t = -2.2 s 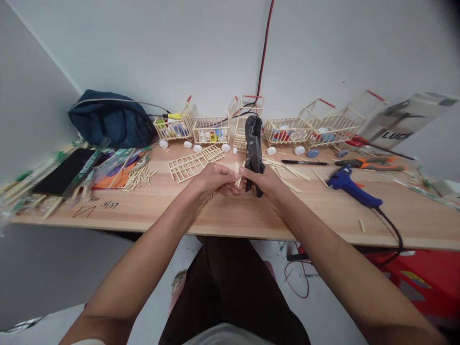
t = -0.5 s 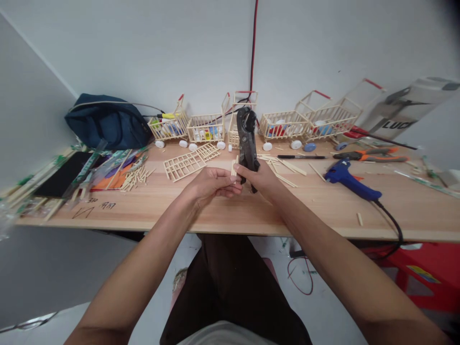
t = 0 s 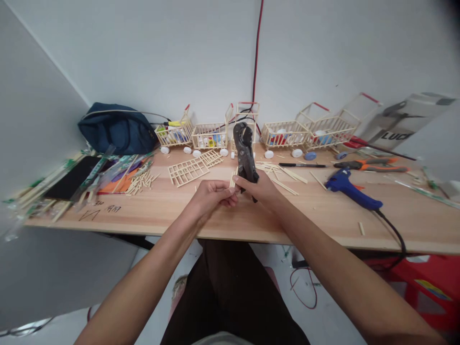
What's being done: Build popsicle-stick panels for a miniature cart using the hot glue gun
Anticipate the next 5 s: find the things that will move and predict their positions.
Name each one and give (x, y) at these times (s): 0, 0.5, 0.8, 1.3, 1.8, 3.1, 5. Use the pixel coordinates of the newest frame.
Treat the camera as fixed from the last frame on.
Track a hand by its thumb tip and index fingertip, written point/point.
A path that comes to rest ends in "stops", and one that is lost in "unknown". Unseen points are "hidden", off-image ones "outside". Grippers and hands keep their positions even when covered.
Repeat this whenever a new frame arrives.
black cutting pliers: (245, 158) (267, 200) (271, 206) (270, 205) (272, 209) (278, 212) (372, 155)
small bunch of short wooden sticks: (233, 182) (223, 190) (237, 199) (241, 202) (243, 207) (252, 209) hidden
left hand: (242, 191)/(236, 198) (231, 204)/(230, 208) (245, 215)/(243, 216) (252, 219)/(251, 215) (253, 223)/(251, 220) (262, 226)/(261, 220) (182, 190)/(183, 201)
right hand: (232, 178)/(240, 183) (268, 208)/(272, 221) (275, 216)/(271, 227) (272, 219)/(277, 227) (273, 223)/(297, 232) (280, 221)/(292, 232) (359, 162)/(352, 178)

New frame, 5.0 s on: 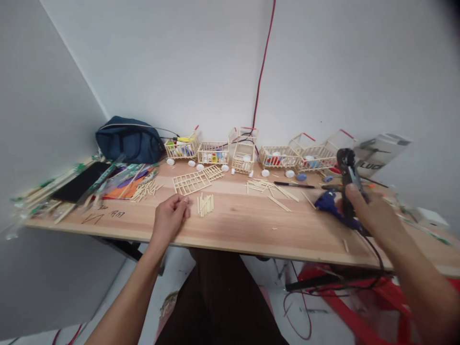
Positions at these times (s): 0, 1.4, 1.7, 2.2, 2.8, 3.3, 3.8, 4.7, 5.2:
black cutting pliers: (350, 180) (393, 222) stops
long wooden stick: (280, 204) (280, 204) (276, 203) (276, 204) (245, 157) (241, 158) (224, 166) (221, 185) (221, 185)
long wooden stick: hidden hidden hidden (272, 205) hidden hidden (217, 166) (216, 184) (218, 184)
right hand: (341, 185)/(337, 199) (296, 207)/(295, 206) (287, 208)/(289, 210) (287, 211)/(288, 213) (255, 160)/(256, 163) (251, 159)/(252, 160) (230, 171)/(236, 174) (228, 188)/(229, 191) (229, 189)/(229, 191)

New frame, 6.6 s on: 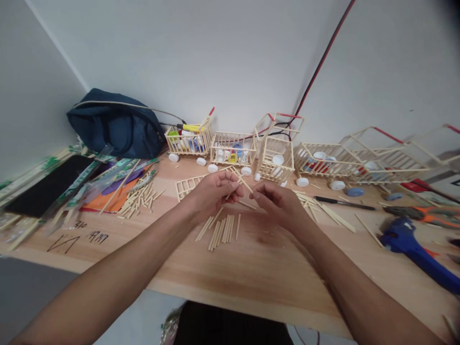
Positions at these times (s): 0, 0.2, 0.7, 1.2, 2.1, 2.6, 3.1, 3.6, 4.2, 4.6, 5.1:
long wooden stick: (247, 187) (247, 187) (249, 190) (258, 200) (258, 201) (256, 198) (275, 183) (256, 201) (258, 202) (253, 187) (277, 167)
short wooden stick: (234, 189) (233, 190) (237, 191) (238, 197) (237, 199) (237, 194) (237, 198) (236, 199) (240, 198) (240, 195) hidden
left hand: (244, 185)/(237, 183) (244, 186)/(239, 181) (248, 188)/(241, 183) (251, 196)/(243, 190) (250, 196)/(242, 189) (250, 194)/(240, 188) (250, 195)/(241, 190) (250, 195)/(241, 190) (253, 198)/(245, 193) (254, 196)/(248, 193) (249, 198)/(249, 186)
right hand: (253, 195)/(254, 201) (254, 195)/(255, 202) (253, 195)/(253, 203) (254, 193)/(259, 207) (254, 192)/(259, 207) (254, 195)/(258, 205) (273, 179)/(273, 192) (254, 199)/(259, 205) (249, 196)/(254, 200) (250, 192)/(252, 192) (280, 166)/(282, 166)

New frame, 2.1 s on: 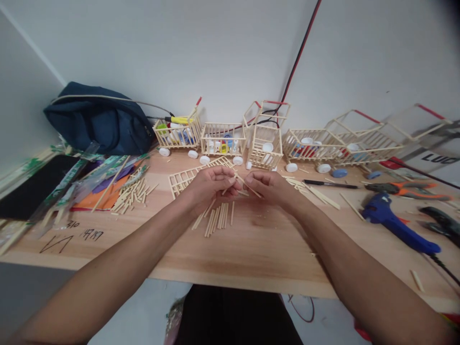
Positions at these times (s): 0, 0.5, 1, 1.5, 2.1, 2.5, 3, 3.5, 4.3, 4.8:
long wooden stick: (249, 187) (247, 184) (263, 168) (247, 187) (249, 188) (243, 173) (265, 153) (256, 154) stops
right hand: (244, 179)/(250, 193) (244, 181)/(249, 191) (261, 164)/(263, 178) (245, 185)/(250, 191) (240, 182)/(245, 186) (240, 179)/(243, 178) (268, 151)/(270, 152) (263, 152)/(263, 153) stops

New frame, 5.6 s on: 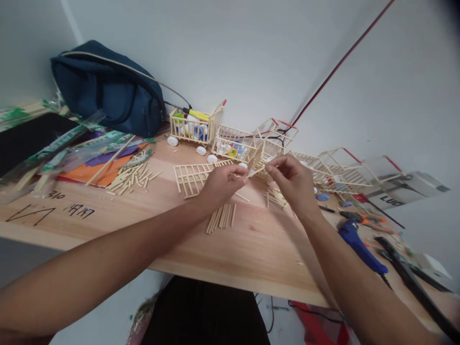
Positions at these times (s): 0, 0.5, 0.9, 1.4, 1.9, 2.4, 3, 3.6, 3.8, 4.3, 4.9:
blue hot glue gun: (357, 244) (357, 244) (357, 244) (357, 244) (359, 238) (391, 237) (313, 184) (307, 190) (302, 191) (314, 199) (302, 203)
long wooden stick: (259, 171) (256, 180) (255, 181) (249, 186) (250, 192) (254, 195) (243, 209) (263, 208) (262, 206) (254, 190) (251, 192)
short wooden stick: hidden hidden hidden (239, 175) (241, 179) (244, 184) (240, 190) (251, 193) (251, 191) (243, 180) (241, 181)
left hand: (249, 180)/(250, 174) (257, 181)/(254, 178) (258, 181)/(253, 184) (258, 181)/(247, 184) (259, 190)/(252, 188) (268, 193)/(256, 193) (254, 205)/(251, 202) (274, 207)/(263, 207) (276, 205)/(261, 202) (268, 188)/(256, 189) (262, 188)/(258, 190)
right hand: (267, 167)/(268, 169) (259, 180)/(258, 186) (257, 183)/(258, 192) (253, 188)/(253, 194) (356, 240)/(360, 233) (376, 241)/(374, 240) (304, 185)/(289, 190) (286, 194)/(279, 198) (282, 196)/(275, 201) (292, 203)/(289, 219) (285, 208)/(284, 226)

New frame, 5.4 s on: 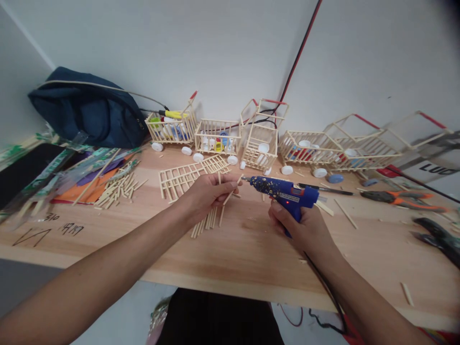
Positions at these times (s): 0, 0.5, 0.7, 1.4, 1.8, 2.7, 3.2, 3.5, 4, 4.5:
right hand: (270, 203)/(278, 224) (270, 203)/(278, 222) (270, 203)/(274, 218) (270, 205)/(274, 216) (270, 204)/(275, 218) (271, 205)/(277, 218) (270, 206)/(280, 221) (271, 205)/(275, 214) (269, 205)/(276, 215) (281, 203)/(281, 224)

